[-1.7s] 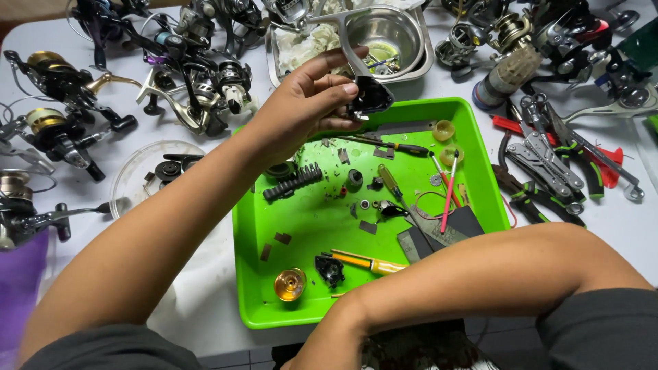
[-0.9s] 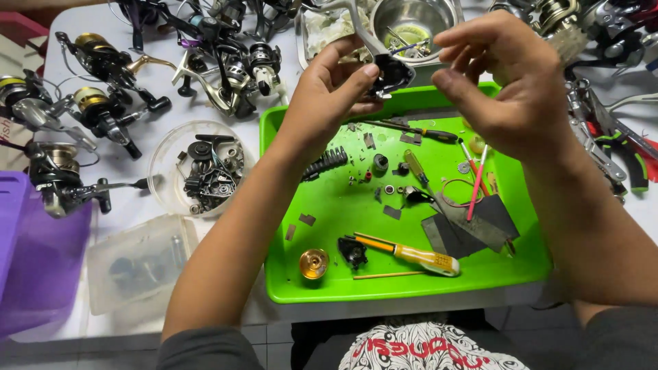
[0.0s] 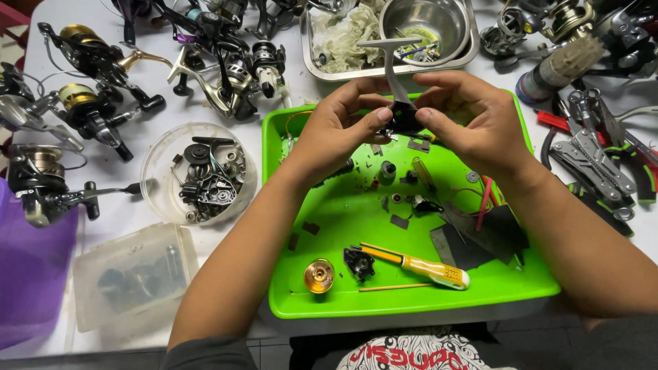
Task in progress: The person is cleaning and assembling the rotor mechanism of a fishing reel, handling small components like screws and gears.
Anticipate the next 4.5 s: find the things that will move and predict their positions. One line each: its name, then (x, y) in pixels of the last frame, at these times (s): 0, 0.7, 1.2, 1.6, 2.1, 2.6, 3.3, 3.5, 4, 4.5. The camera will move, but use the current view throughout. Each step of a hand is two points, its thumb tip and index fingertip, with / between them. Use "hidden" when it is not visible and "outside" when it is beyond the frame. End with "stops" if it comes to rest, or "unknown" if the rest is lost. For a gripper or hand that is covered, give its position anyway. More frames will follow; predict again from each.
black reel body with silver foot: (403, 111) (410, 108) (398, 121) (402, 113) (394, 104) (370, 82) (377, 95) (378, 100) (337, 195) (314, 211)
left hand: (387, 114)/(390, 89) (398, 128)/(397, 86) (387, 110)/(400, 92) (398, 131)/(404, 85) (387, 120)/(387, 79) (365, 98)/(350, 55) (369, 114)/(362, 69) (371, 115)/(365, 68) (309, 51)/(269, 26) outside
right hand: (419, 116)/(418, 81) (420, 106)/(412, 86) (411, 114)/(405, 93) (413, 110)/(409, 92) (419, 105)/(419, 83) (468, 61)/(467, 43) (424, 88)/(416, 82) (389, 109)/(382, 99) (348, 190)/(345, 189) (329, 198)/(329, 195)

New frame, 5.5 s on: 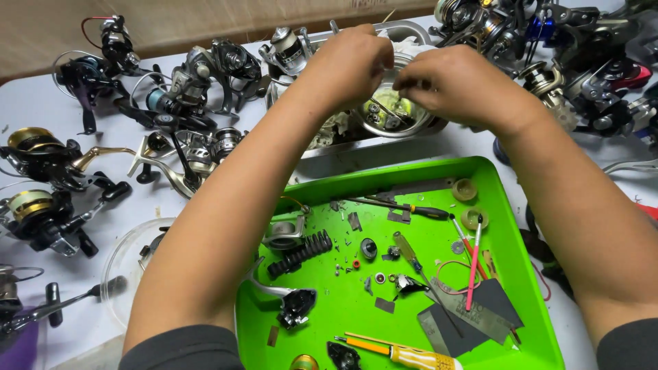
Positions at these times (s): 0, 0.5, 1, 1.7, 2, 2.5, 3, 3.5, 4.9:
thin blue-handled brush: (413, 87) (432, 81) (436, 76) (432, 76) (430, 81) (430, 80) (426, 71) (440, 66) (418, 88)
small metal pinion gear: hidden hidden hidden hidden (380, 87) (388, 97) (387, 99) (386, 96) (380, 98)
left hand: (379, 71)/(388, 69) (390, 103)/(393, 100) (393, 112)/(394, 113) (380, 80)/(384, 83) (370, 85)/(377, 82) (383, 95)/(389, 83) (379, 96)/(393, 73) (378, 95)/(387, 68) (370, 95)/(378, 70)
right hand: (407, 94)/(396, 92) (424, 84)/(422, 80) (427, 81)/(424, 79) (427, 76)/(427, 77) (425, 85)/(420, 82) (427, 81)/(421, 80) (433, 66)/(424, 63) (452, 58)/(443, 55) (406, 88)/(403, 87)

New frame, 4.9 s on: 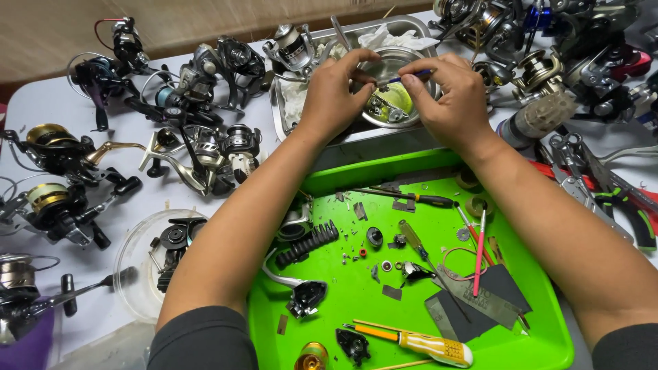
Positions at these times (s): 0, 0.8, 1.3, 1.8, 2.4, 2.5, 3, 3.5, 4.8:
left hand: (372, 85)/(379, 59) (374, 91)/(382, 63) (371, 89)/(380, 62) (373, 89)/(382, 63) (375, 86)/(382, 61) (375, 86)/(382, 60) (376, 83)/(382, 64) (379, 78)/(380, 73) (380, 74)/(385, 68)
right hand: (407, 75)/(403, 74) (404, 72)/(399, 73) (419, 69)/(416, 70) (405, 72)/(400, 74) (408, 74)/(404, 73) (408, 74)/(406, 74) (403, 77)/(401, 75) (404, 77)/(402, 76) (399, 86)/(399, 81)

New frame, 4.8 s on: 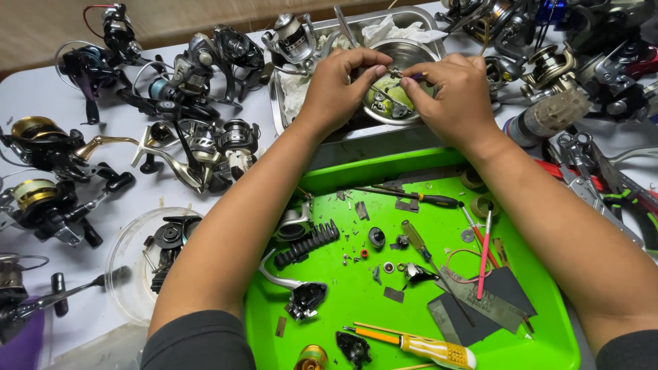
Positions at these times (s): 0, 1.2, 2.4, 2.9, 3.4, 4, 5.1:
thin blue-handled brush: (426, 76) (431, 64) (427, 68) (430, 63) (427, 69) (425, 69) (445, 55)
left hand: (385, 69)/(390, 62) (388, 77)/(385, 72) (383, 83)/(375, 87) (381, 83)/(375, 87) (381, 80)/(375, 85) (381, 79)/(375, 85) (379, 75)/(374, 82)
right hand: (404, 82)/(404, 77) (419, 68)/(416, 64) (421, 65)/(418, 67) (422, 62)/(418, 64) (418, 67)/(416, 69) (417, 68)/(415, 68) (432, 58)/(429, 60)

